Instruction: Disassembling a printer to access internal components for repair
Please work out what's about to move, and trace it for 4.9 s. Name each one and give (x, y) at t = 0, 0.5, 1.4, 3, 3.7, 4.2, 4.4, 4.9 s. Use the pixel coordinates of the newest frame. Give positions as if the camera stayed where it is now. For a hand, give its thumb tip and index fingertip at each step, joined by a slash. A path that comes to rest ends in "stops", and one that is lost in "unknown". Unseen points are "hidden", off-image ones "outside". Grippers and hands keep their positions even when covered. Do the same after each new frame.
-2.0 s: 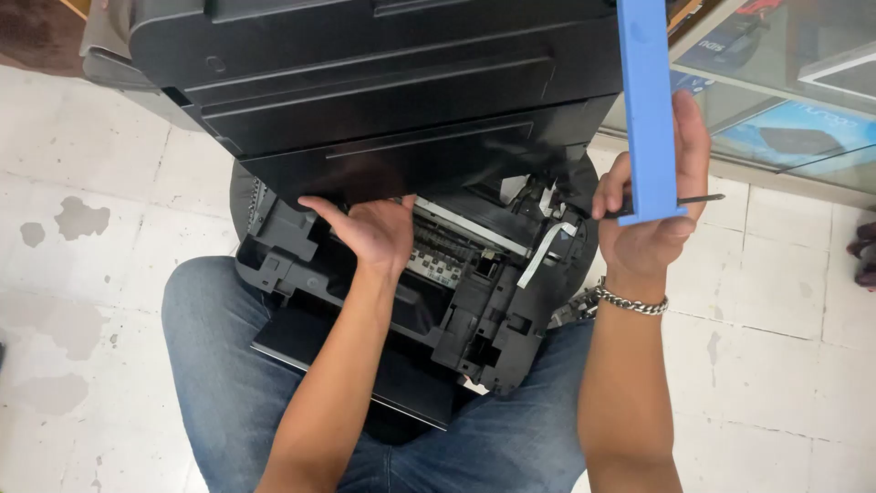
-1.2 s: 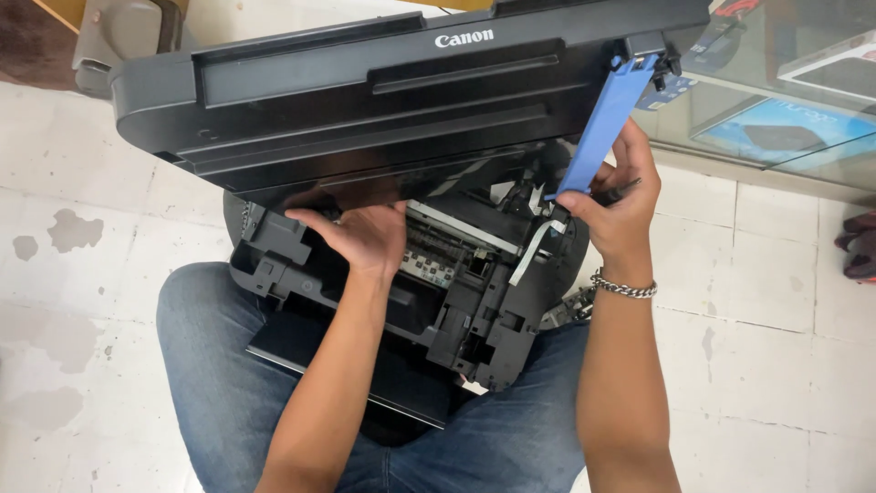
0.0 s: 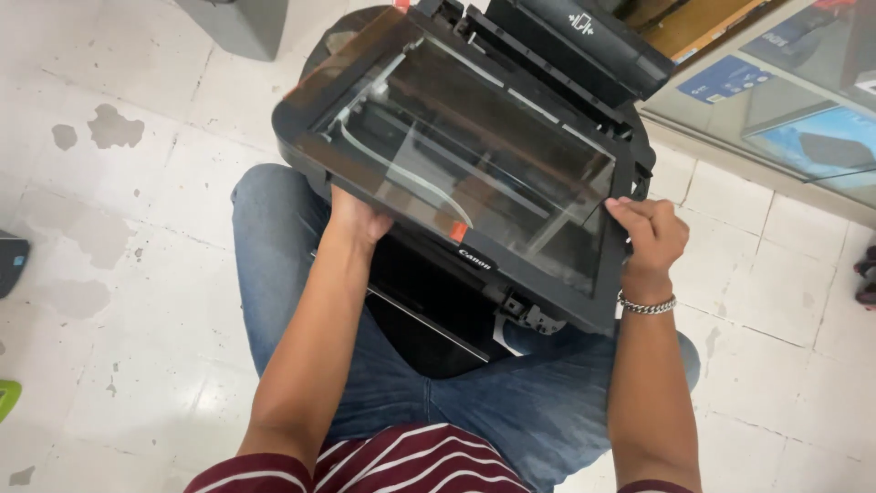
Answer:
scanner unit with glass top: (465, 164) (450, 187) (480, 191) (476, 195) (470, 202) (466, 205) (467, 203) (461, 207)
black screwdriver: hidden (572, 278) hidden (643, 177) hidden hidden hidden hidden
left hand: (312, 137)/(349, 123) (266, 158)/(308, 144) (395, 70)/(377, 30) (438, 35)/(413, 53) (424, 24)/(395, 24) (436, 34)/(399, 43) (434, 36)/(397, 49) (432, 37)/(395, 52)
right hand: (606, 203)/(611, 202) (583, 255)/(572, 233) (632, 169)/(638, 149) (616, 163)/(642, 163) (434, 102)/(495, 78) (412, 105)/(471, 74) (410, 102)/(477, 87) (409, 101)/(476, 76)

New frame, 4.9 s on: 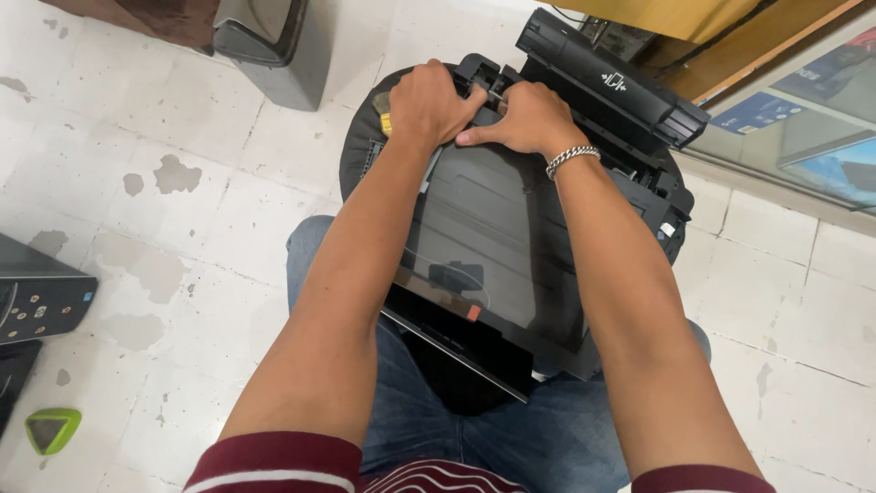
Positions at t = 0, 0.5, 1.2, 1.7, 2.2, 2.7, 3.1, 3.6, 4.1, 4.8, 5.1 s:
left hand: (475, 86)/(441, 100) (442, 145)/(445, 94) (449, 146)/(444, 89) (451, 147)/(446, 85) (451, 144)/(449, 87) (454, 145)/(449, 84) (456, 145)/(434, 101) (453, 145)/(431, 107) (456, 139)/(418, 110) (455, 141)/(414, 109) (454, 140)/(439, 67)
right hand: (456, 144)/(519, 120) (453, 142)/(518, 116) (451, 141)/(518, 109) (463, 133)/(490, 57) (458, 138)/(481, 78) (454, 125)/(485, 68) (455, 128)/(500, 85) (452, 119)/(496, 67) (450, 120)/(502, 41) (483, 149)/(508, 99) (500, 164)/(525, 125)

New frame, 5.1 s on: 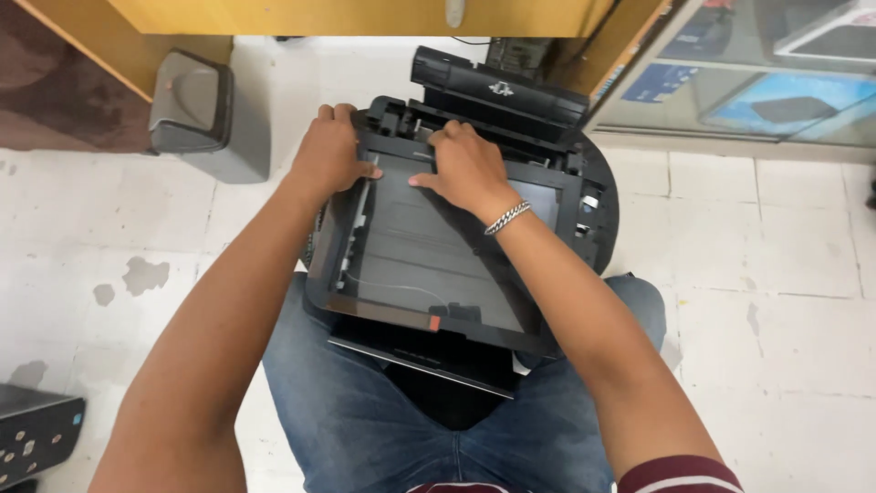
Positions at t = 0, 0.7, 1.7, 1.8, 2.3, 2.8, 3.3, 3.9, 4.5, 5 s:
scanner unit with glass top: (449, 244) (455, 243) (467, 241) (463, 240) (453, 241) (430, 233) (437, 243) (439, 236) stops
black screwdriver: hidden (624, 183) (639, 237) (634, 237) hidden hidden hidden (629, 262) (339, 311) (316, 154)
clear and red tester screwdriver: hidden hidden (598, 165) (598, 165) (598, 165) (598, 165) (598, 165) (703, 177) (543, 242) (498, 238)
left hand: (379, 175)/(348, 117) (398, 146)/(347, 124) (391, 178)/(341, 171) (392, 182)/(343, 169) (376, 182)/(328, 172) (333, 177)/(316, 187) (343, 192)/(309, 193) (286, 350)/(287, 340) (329, 334)/(333, 304) (321, 169)/(318, 152)
right hand: (421, 185)/(435, 147) (598, 175)/(609, 177) (650, 218)/(641, 217) (649, 214)/(639, 211) (609, 231)/(580, 260) (617, 214)/(596, 249) (595, 197)/(598, 205) (656, 204)/(654, 217) (503, 257)/(511, 256) (468, 264)/(483, 245)

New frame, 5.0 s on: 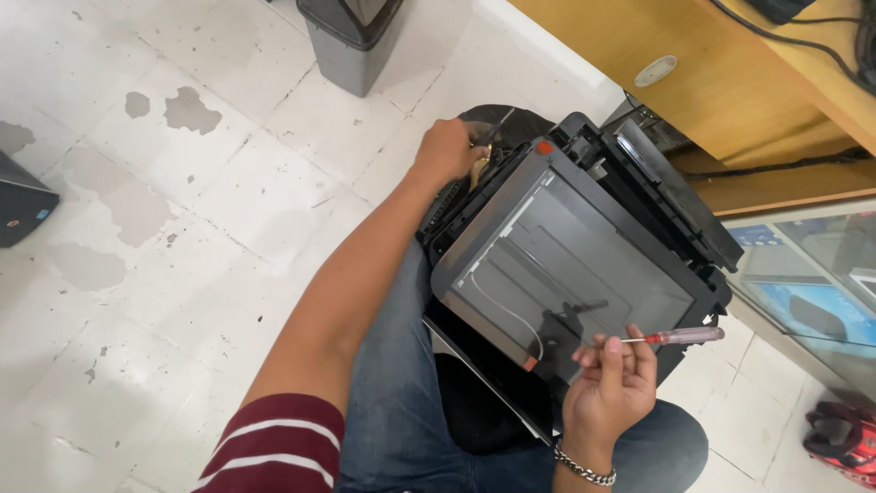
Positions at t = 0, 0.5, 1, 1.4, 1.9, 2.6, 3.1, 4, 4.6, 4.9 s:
scanner unit with glass top: (572, 274) (565, 271) (552, 264) (547, 268) (547, 268) (537, 258) (537, 258) (540, 253) (547, 282) (547, 284)
clear and red tester screwdriver: (664, 337) (623, 292) (624, 238) (558, 89) (521, 97) (496, 110) (497, 152) (513, 145) (492, 172) (488, 179)
left hand: (488, 150)/(490, 130) (528, 133)/(532, 146) (512, 115)/(541, 130) (508, 105)/(548, 131) (501, 107)/(533, 150) (467, 70)/(478, 79) (454, 82)/(474, 102) (472, 78)/(492, 96) (450, 99)/(471, 121) (439, 114)/(458, 126)
right hand: (617, 340)/(630, 328) (603, 309)/(596, 305) (594, 230)/(598, 224) (545, 92)/(539, 88) (509, 98)/(507, 90) (489, 115)/(493, 112) (580, 124)/(574, 130) (533, 141)/(540, 146) (525, 149)/(536, 164) (535, 142)/(535, 161)

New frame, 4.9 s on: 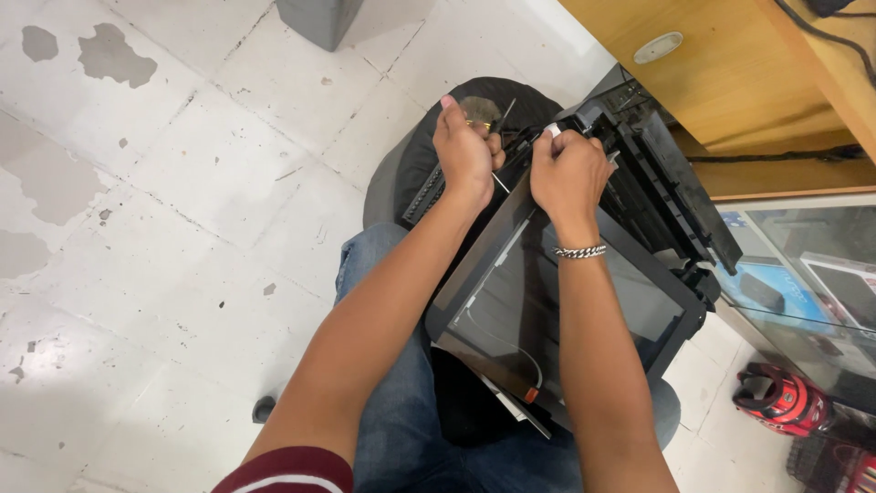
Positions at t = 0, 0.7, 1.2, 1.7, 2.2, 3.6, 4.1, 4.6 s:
clear and red tester screwdriver: (493, 174) (487, 180) (489, 186) (497, 185) (488, 186) (474, 206) (463, 227) hidden
left hand: (443, 98)/(464, 113) (437, 106)/(460, 123) (460, 102)/(484, 114) (495, 96)/(511, 125) (460, 104)/(473, 131) (433, 131)/(452, 150) (418, 156)/(438, 174) (448, 162)/(462, 188)
right hand: (548, 136)/(545, 156) (544, 141)/(540, 164) (541, 144)/(536, 170) (538, 142)/(546, 173) (540, 142)/(547, 174) (505, 168)/(512, 192) stops

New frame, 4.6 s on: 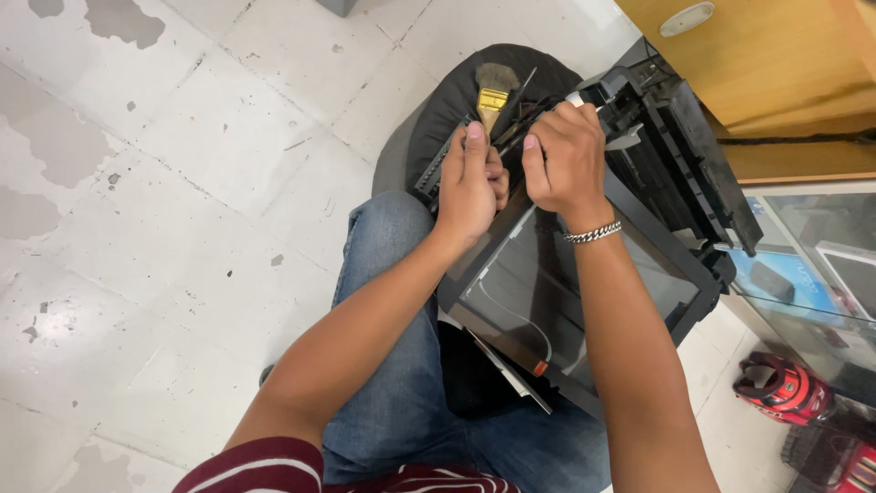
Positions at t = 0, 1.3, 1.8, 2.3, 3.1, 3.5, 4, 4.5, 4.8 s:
scanner unit with glass top: (575, 274) (587, 275) (590, 281) (593, 286) (585, 293) (584, 289) (586, 292) stops
clear and red tester screwdriver: hidden (452, 237) (454, 247) (457, 248) (457, 230) (459, 244) (453, 246) (447, 248) (445, 255)
left hand: (471, 126)/(483, 155) (402, 170)/(421, 192) (402, 178)/(419, 203) (406, 176)/(425, 201) (455, 152)/(466, 171) (467, 152)/(472, 170) (471, 159)/(468, 175) (398, 176)/(417, 191) (376, 196)/(404, 210)
right hand: (530, 131)/(534, 156) (521, 153)/(539, 169) (518, 159)/(534, 177) (513, 164)/(538, 182) (478, 226)/(488, 232) (479, 228)/(486, 224) (482, 231)/(484, 226) (477, 228)/(485, 235) (476, 227)/(484, 237)

